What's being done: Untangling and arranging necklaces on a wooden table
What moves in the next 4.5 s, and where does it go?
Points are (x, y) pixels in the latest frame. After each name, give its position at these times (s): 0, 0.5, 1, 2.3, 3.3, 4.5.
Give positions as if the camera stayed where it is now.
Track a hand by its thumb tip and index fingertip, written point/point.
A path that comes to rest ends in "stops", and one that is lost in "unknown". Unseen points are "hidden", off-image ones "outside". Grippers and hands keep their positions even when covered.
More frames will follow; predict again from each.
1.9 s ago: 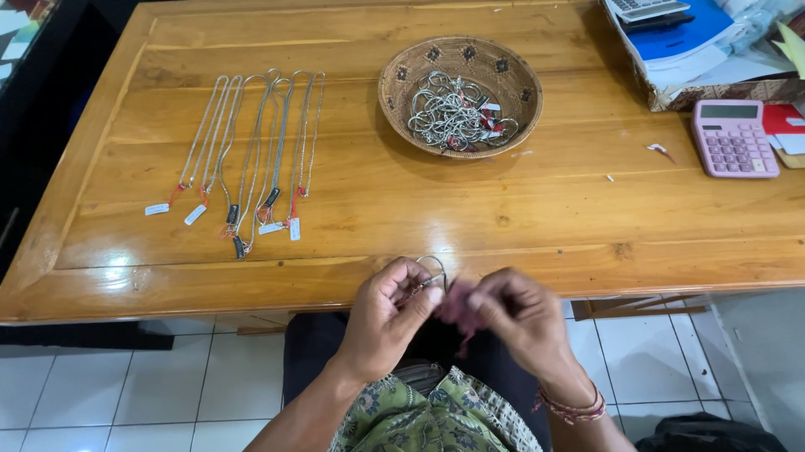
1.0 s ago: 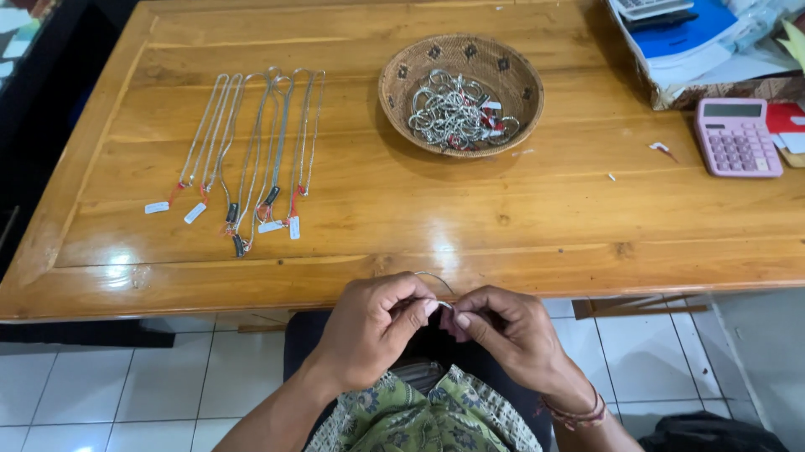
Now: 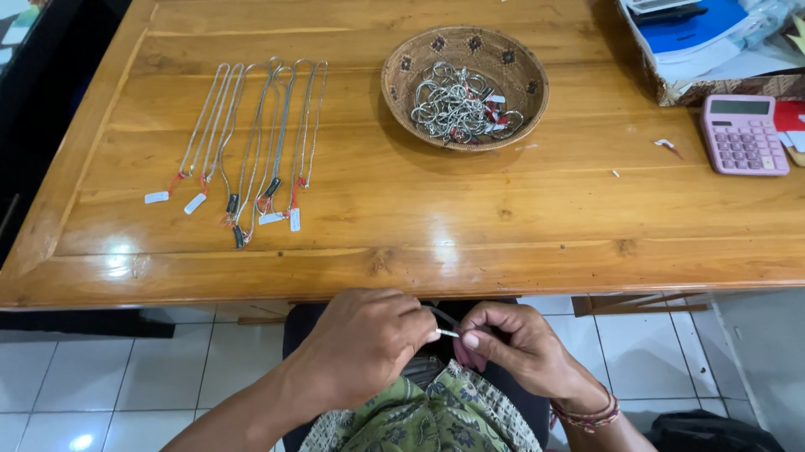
small maroon polishing cloth: (467, 353) (450, 342) (453, 371) (440, 357) (450, 369) (438, 391)
left hand: (433, 332)/(408, 341) (438, 330)/(417, 341) (437, 354)/(419, 364) (433, 330)/(397, 344) (436, 338)/(399, 349) (432, 359)/(389, 371)
right hand: (466, 335)/(469, 353) (449, 334)/(442, 329) (451, 360)/(449, 367) (444, 344)/(435, 357) (448, 353)/(451, 371) (432, 372)/(441, 393)

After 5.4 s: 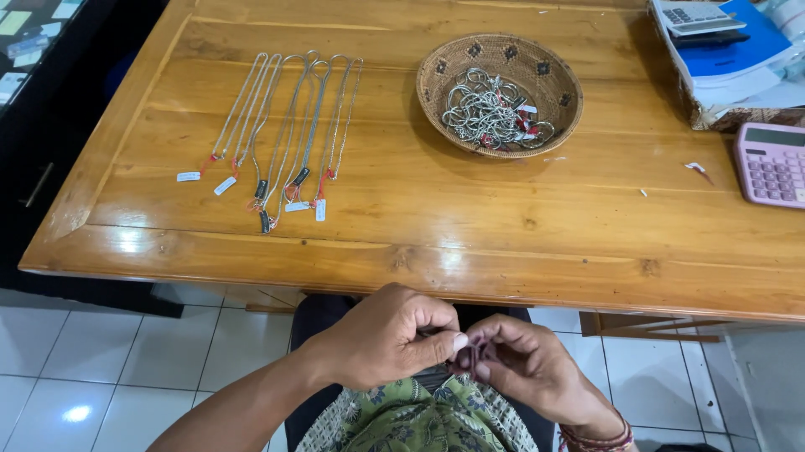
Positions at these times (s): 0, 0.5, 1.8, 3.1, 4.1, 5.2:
silver chain necklace with white tag: hidden hidden hidden (474, 339) (496, 338) (475, 294)
small maroon polishing cloth: (472, 359) (480, 366) (482, 377) (504, 360) (530, 358) (477, 332)
left hand: (469, 342)/(455, 365) (468, 347)/(433, 361) (484, 354)/(432, 359) (474, 324)/(421, 334) (487, 333)/(436, 344) (477, 304)/(475, 342)
right hand: (476, 369)/(465, 347) (481, 351)/(463, 355) (481, 361)/(476, 379) (500, 349)/(493, 358) (520, 343)/(520, 359) (474, 313)/(472, 339)

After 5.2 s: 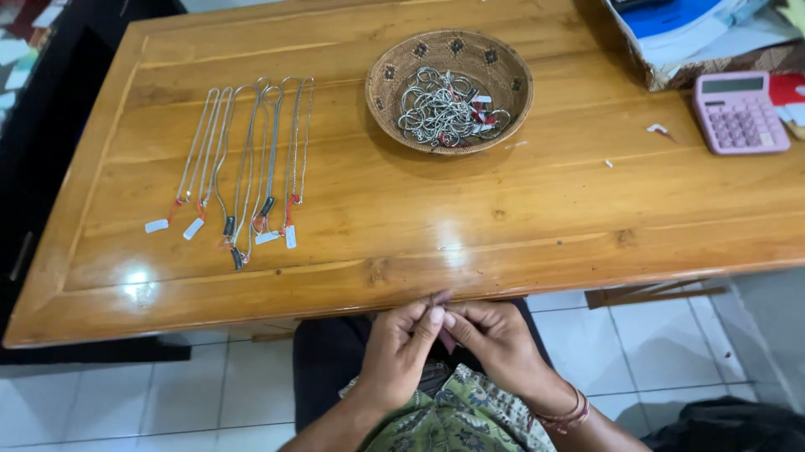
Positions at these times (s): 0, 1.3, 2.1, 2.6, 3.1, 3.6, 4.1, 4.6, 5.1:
silver chain necklace with white tag: (440, 299) (426, 349) (441, 381) (451, 344) (437, 305) (446, 212) (460, 218) (472, 207) (477, 205)
small maroon polishing cloth: (448, 336) (440, 345) (453, 358) (448, 374) (460, 317) (508, 245) (526, 197) (547, 184) (584, 163)
left hand: (441, 310)/(448, 347) (420, 351)/(400, 370) (429, 360)/(404, 376) (439, 354)/(420, 358) (415, 308)/(382, 327) (389, 184)/(408, 195) (396, 230)/(400, 230) (409, 254)/(403, 250) (420, 259)/(418, 226)
right hand: (442, 319)/(445, 344) (441, 357)/(441, 322) (464, 353)/(454, 341) (459, 371)/(439, 379) (463, 303)/(456, 324) (509, 243)/(500, 254) (526, 193)/(521, 196) (575, 172)/(573, 172) (593, 169)/(587, 172)

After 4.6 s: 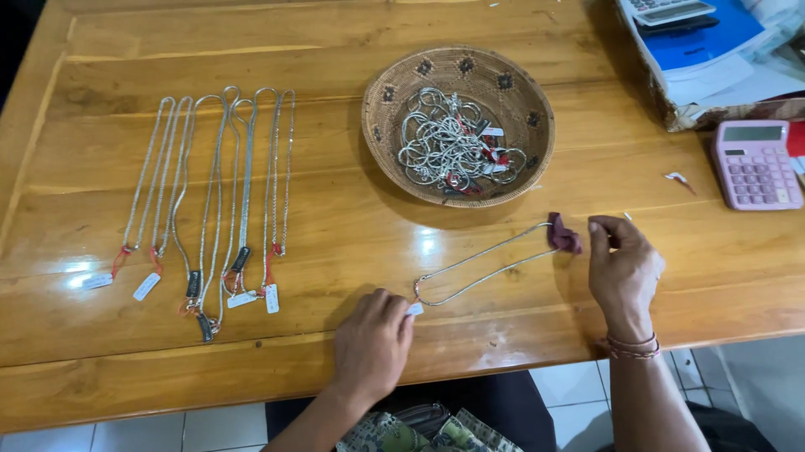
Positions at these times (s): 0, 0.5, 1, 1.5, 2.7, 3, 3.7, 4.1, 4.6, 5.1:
silver chain necklace with white tag: (484, 265) (493, 268) (499, 260) (470, 277) (490, 276) (489, 274) (496, 270) (493, 270) (494, 275) (501, 275)
small maroon polishing cloth: (562, 235) (607, 219) (428, 279) (501, 250) (461, 305) (456, 303) (446, 291) (440, 289) (446, 291) (455, 291)
left hand: (413, 317)/(405, 312) (427, 328)/(425, 288) (433, 325)/(422, 289) (429, 331)/(417, 291) (426, 308)/(416, 296) (417, 312)/(420, 304) (416, 312)/(411, 322) (411, 317)/(408, 327) stops
right hand: (596, 226)/(592, 225) (617, 228)/(609, 228) (428, 282)/(426, 288) (501, 250)/(499, 249) (476, 314)/(465, 299) (464, 309)/(462, 295) (445, 297)/(440, 295) (442, 296)/(435, 293) (445, 298)/(442, 296) (455, 298)/(457, 311)

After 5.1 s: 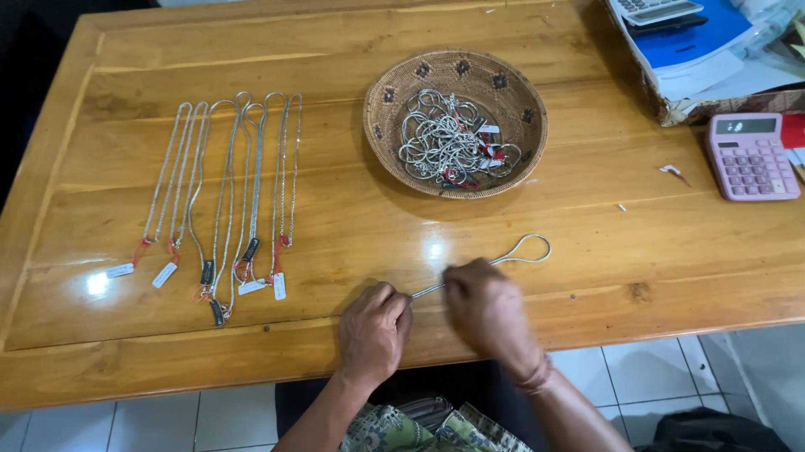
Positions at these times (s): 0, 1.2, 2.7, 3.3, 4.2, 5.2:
silver chain necklace with white tag: (494, 261) (469, 272) (454, 280) (495, 264) (465, 275) (466, 256)
small maroon polishing cloth: (450, 276) (515, 251) (471, 267) (456, 279) (549, 251) (442, 292)
left hand: (410, 302)/(408, 307) (407, 306)/(407, 310) (408, 299)/(404, 310) (409, 303)/(405, 307) (393, 295)/(396, 299) (399, 310)/(396, 311)
right hand: (451, 283)/(453, 295) (521, 252)/(511, 246) (472, 266)/(468, 280) (457, 282)/(458, 297) (552, 246)/(544, 249) (454, 289)/(441, 299)

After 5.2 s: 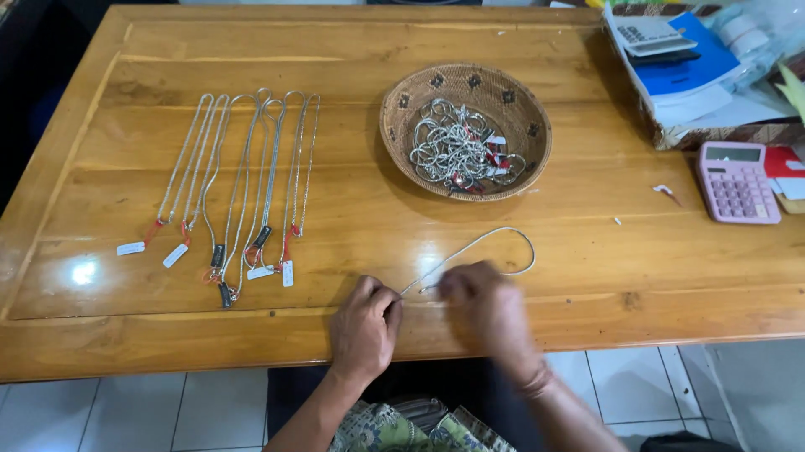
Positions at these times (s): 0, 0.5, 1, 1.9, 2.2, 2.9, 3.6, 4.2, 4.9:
silver chain necklace with white tag: (470, 254) (466, 250) (470, 248) (451, 273) (440, 284) (459, 276) stops
small maroon polishing cloth: (445, 286) (433, 280) (430, 278) (484, 252) (452, 276) (499, 273) (508, 252) (552, 250) (552, 250)
left hand: (402, 303)/(399, 304) (406, 306)/(400, 286) (398, 308)/(391, 305) (396, 305)/(393, 309) (394, 305)/(392, 309) (394, 307)/(391, 312) (395, 308)/(391, 313) (385, 328)/(380, 309) (384, 315)/(381, 316)
right hand: (457, 284)/(444, 293) (444, 277)/(436, 278) (432, 275)/(430, 272) (489, 252)/(480, 254) (462, 266)/(456, 280) (504, 275)/(492, 276) (512, 256)/(506, 263) (397, 319)/(397, 314) (406, 315)/(402, 309)

